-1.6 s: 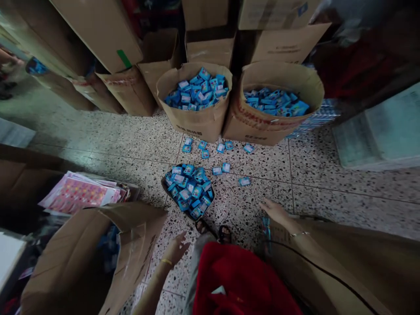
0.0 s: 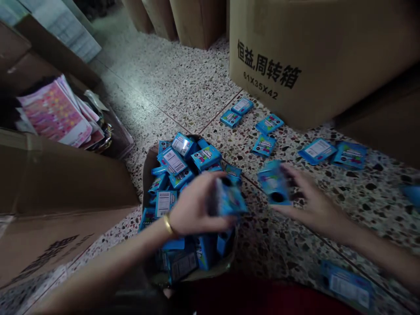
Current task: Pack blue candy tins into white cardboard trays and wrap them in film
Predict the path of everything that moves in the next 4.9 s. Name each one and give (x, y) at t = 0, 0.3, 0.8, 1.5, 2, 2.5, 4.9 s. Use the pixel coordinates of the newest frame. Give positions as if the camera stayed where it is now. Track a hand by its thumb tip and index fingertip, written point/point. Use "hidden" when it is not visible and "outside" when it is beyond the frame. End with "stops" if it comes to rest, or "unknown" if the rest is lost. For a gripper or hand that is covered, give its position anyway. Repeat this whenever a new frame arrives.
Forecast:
blue candy box: (230, 198) (161, 177) hidden hidden hidden hidden hidden
blue candy box: (274, 185) (220, 185) (179, 193) (189, 185) (189, 185) (189, 185) hidden
blue candy box: (348, 285) (348, 285) (348, 285) (348, 285) (348, 285) (344, 270) hidden
blue candy box: (232, 173) (232, 173) (232, 173) (207, 186) (178, 201) hidden hidden
blue candy box: (264, 145) (264, 145) (264, 145) (262, 144) (218, 192) hidden hidden
blue candy box: (413, 194) (413, 194) (413, 194) (413, 194) (413, 194) (413, 194) outside
left hand: (237, 221)/(232, 177) (166, 175)/(155, 161) (167, 166)/(161, 157) (241, 181)/(247, 167) (182, 215)/(189, 178) (258, 217)/(269, 197) unknown
right hand: (275, 203)/(283, 166) (219, 208)/(225, 167) (184, 199)/(188, 174) (255, 155)/(270, 134) (215, 213)/(213, 175) (328, 259)/(335, 224) outside

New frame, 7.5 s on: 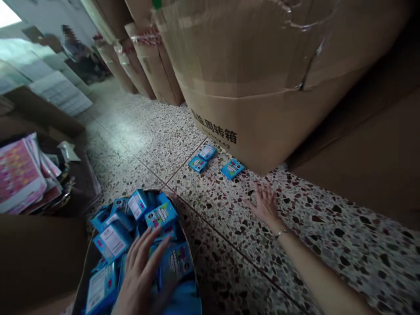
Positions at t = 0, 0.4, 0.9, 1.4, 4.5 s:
cardboard tray of blue candy boxes: (138, 258) (138, 258) (138, 258) (138, 258) outside
blue candy box: (198, 164) (199, 163) (145, 220) hidden hidden
right hand: (244, 199)/(253, 185) (251, 200)/(261, 187) (251, 204)/(261, 186) (251, 198)/(261, 185) (198, 269)/(196, 249)

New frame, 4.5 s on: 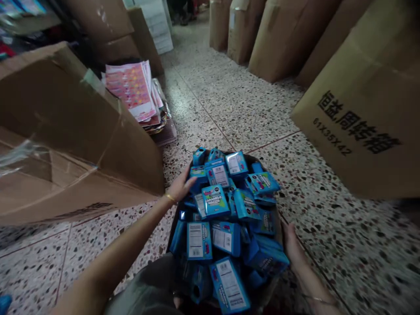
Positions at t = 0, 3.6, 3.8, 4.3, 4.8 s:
cardboard tray of blue candy boxes: (226, 229) hidden outside outside outside
right hand: (287, 224)/(270, 210) outside outside unknown

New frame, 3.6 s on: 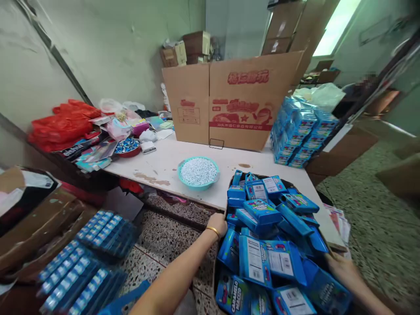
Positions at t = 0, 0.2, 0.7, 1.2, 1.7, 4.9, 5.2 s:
cardboard tray of blue candy boxes: (276, 249) (252, 226) (245, 202) (248, 197) (244, 194) (214, 168) (214, 168)
right hand: (316, 247)/(316, 253) (290, 226)/(289, 231) unknown

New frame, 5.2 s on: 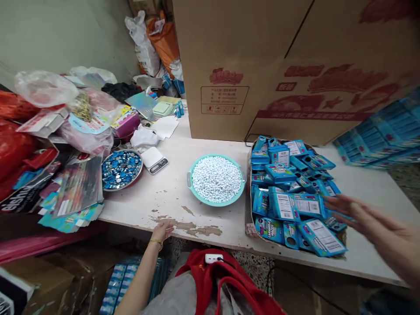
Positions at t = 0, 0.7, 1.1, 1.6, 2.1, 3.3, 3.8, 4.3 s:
teal basket of white candies: (217, 179) (217, 179) (217, 179) (219, 183) (215, 189) (207, 183) (207, 186) (225, 195)
left hand: (171, 221)/(170, 222) (190, 220)/(186, 222) (202, 194)/(201, 192) (199, 194)/(199, 194) (194, 165)/(196, 164) unknown
right hand: (348, 208)/(331, 198) (250, 229)/(241, 228) (223, 196)/(222, 192) (216, 192)/(217, 193) (231, 166)/(233, 164) (229, 162)/(230, 160) (232, 165)/(231, 165) (228, 174)/(231, 174)

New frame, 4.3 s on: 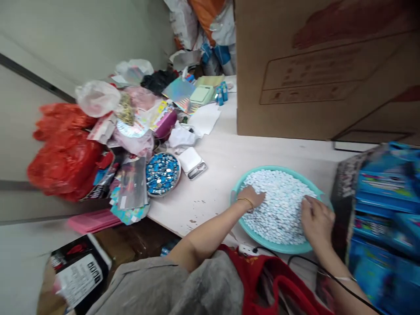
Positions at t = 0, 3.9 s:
left hand: (266, 196)/(253, 192) (282, 200)/(264, 201)
right hand: (302, 206)/(302, 199) (307, 189)/(304, 187)

